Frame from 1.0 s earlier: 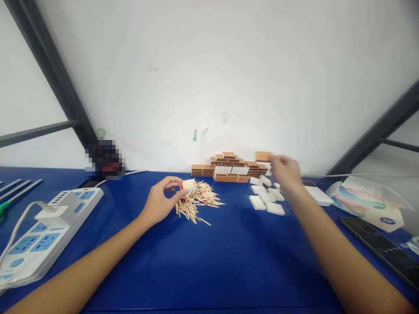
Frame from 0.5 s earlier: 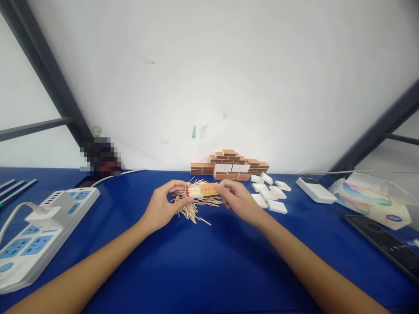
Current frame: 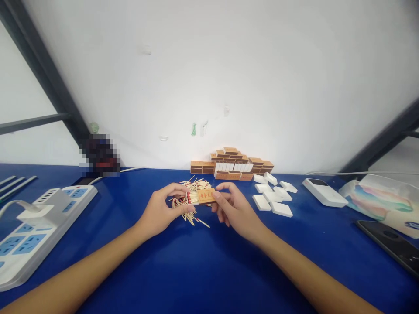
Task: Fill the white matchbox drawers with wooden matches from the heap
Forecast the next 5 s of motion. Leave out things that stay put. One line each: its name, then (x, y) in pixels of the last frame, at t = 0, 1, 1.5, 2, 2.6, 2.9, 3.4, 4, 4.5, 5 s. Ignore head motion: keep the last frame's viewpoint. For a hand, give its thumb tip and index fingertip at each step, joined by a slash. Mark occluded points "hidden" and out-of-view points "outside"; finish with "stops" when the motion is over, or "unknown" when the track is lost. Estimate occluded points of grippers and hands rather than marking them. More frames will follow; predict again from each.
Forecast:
orange matchbox sleeve: (206, 195) (195, 197) (201, 157) (201, 157) (197, 164) stops
white matchbox drawer: (262, 202) (262, 202) (262, 202) (262, 202) (262, 202) (262, 203) (206, 193) (193, 182) (201, 195) (200, 188)
wooden match: (202, 222) (202, 222) (202, 222) (202, 222) (202, 222) (202, 222) (202, 222) (199, 221) (208, 195) hidden
left hand: (195, 209)/(188, 195) (191, 205)/(191, 187) (202, 161)/(197, 154) (209, 162)/(204, 155) (169, 171)/(169, 174) (188, 186)/(184, 189) (204, 208)/(204, 186) (191, 189)/(191, 179) (199, 201)/(200, 189) (197, 198)/(197, 186)
right hand: (214, 192)/(214, 193) (209, 204)/(203, 191) (211, 199)/(209, 198) (201, 211)/(204, 207) (251, 176)/(251, 179) (251, 196)/(265, 200) (211, 200)/(216, 201) (202, 224)/(210, 219) (215, 196)/(215, 199) (219, 193)/(218, 196)

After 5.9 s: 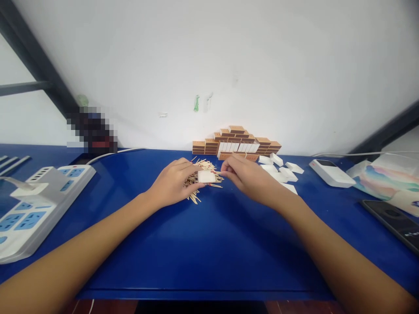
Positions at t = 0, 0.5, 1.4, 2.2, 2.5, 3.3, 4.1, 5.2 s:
white matchbox drawer: (206, 177) (208, 182) (208, 178) (209, 181) (199, 168) (204, 179) (199, 167) (205, 179)
left hand: (203, 186)/(204, 173) (208, 191)/(210, 178) (207, 188)/(208, 173) (208, 190)/(210, 174) (197, 176)/(196, 165) (203, 186)/(203, 172) (197, 177)/(197, 165) (204, 186)/(203, 173)
right hand: (224, 174)/(225, 176) (217, 184)/(219, 186) (217, 181)/(215, 182) (217, 178)/(215, 180) (220, 184)/(222, 186) (223, 176)/(225, 179) stops

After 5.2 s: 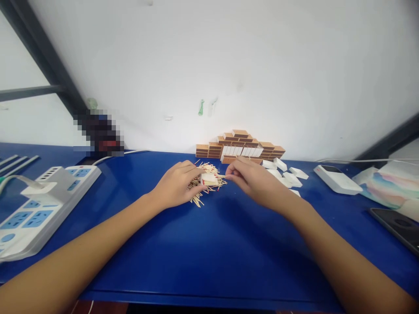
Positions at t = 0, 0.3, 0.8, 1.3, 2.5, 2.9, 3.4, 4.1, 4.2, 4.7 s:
white matchbox drawer: (209, 180) (214, 183) (200, 165) (204, 169) (213, 183) (204, 170) (211, 179) (201, 165) (202, 168) (204, 173)
left hand: (209, 187)/(208, 174) (213, 193)/(214, 179) (199, 174)/(196, 164) (202, 178)/(201, 167) (212, 192)/(214, 177) (203, 178)/(201, 167) (209, 187)/(208, 174) (199, 173)/(197, 163) (199, 174)/(197, 164) (203, 180)/(202, 170)
right hand: (230, 175)/(231, 179) (221, 182)/(222, 184) (228, 182)/(222, 181) (228, 179)/(228, 181) (224, 179)/(222, 180) (225, 184)/(223, 186) (226, 177)/(227, 181) (223, 184)/(223, 185) (221, 188)/(221, 187) (223, 188)/(225, 192)

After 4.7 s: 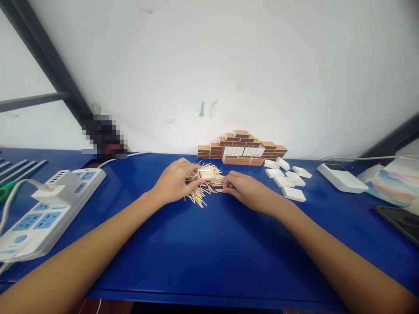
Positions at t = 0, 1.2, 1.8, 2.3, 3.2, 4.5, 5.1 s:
white matchbox drawer: (206, 174) (218, 185) (205, 168) (207, 171) stops
left hand: (205, 180)/(204, 170) (217, 195)/(217, 181) (204, 175)/(202, 164) (205, 178)/(204, 166) (206, 181)/(204, 169) stops
right hand: (225, 188)/(227, 192) (222, 185)/(225, 188) (223, 182)/(222, 182) (225, 186)/(227, 189) (227, 187)/(228, 191) (228, 183)/(228, 187) (228, 190)/(228, 192)

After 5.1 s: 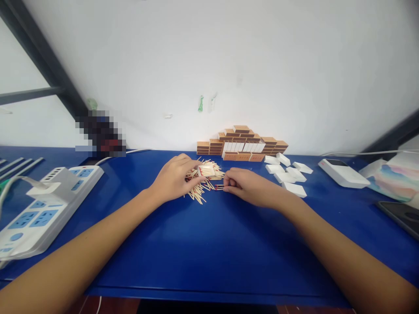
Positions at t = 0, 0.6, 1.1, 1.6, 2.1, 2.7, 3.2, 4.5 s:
small bunch of wooden matches: (219, 187) (222, 187) (223, 184) (224, 185) (222, 186) (221, 187) (222, 177) (214, 173)
right hand: (227, 187)/(227, 189) (229, 184)/(231, 188) (231, 181)/(233, 186) (230, 184)/(233, 188) (229, 185)/(231, 190) (227, 186)/(229, 187) (228, 179)/(230, 182) (225, 174)/(222, 175)

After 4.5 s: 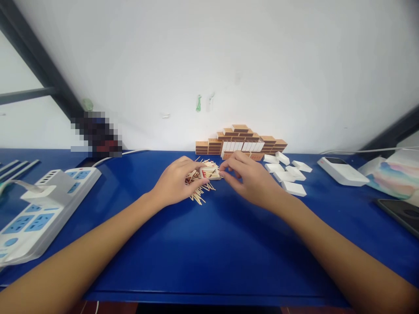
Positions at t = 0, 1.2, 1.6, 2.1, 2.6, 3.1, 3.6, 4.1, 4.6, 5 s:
white matchbox drawer: (210, 174) (204, 166) (205, 167) (208, 173) (214, 179) (213, 177) (213, 173) stops
left hand: (209, 180)/(208, 167) (203, 172)/(200, 162) (205, 175)/(201, 164) (207, 180)/(205, 168) (215, 189)/(215, 175) (214, 187)/(214, 172) (211, 182)/(210, 168) stops
right hand: (224, 173)/(221, 173) (226, 184)/(229, 189) (224, 184)/(229, 188) (228, 174)/(230, 177) (221, 178)/(223, 181) (221, 176)/(222, 178) (226, 172)/(226, 174) (226, 170)/(227, 174) (224, 172)/(226, 176) (222, 171)/(226, 171)

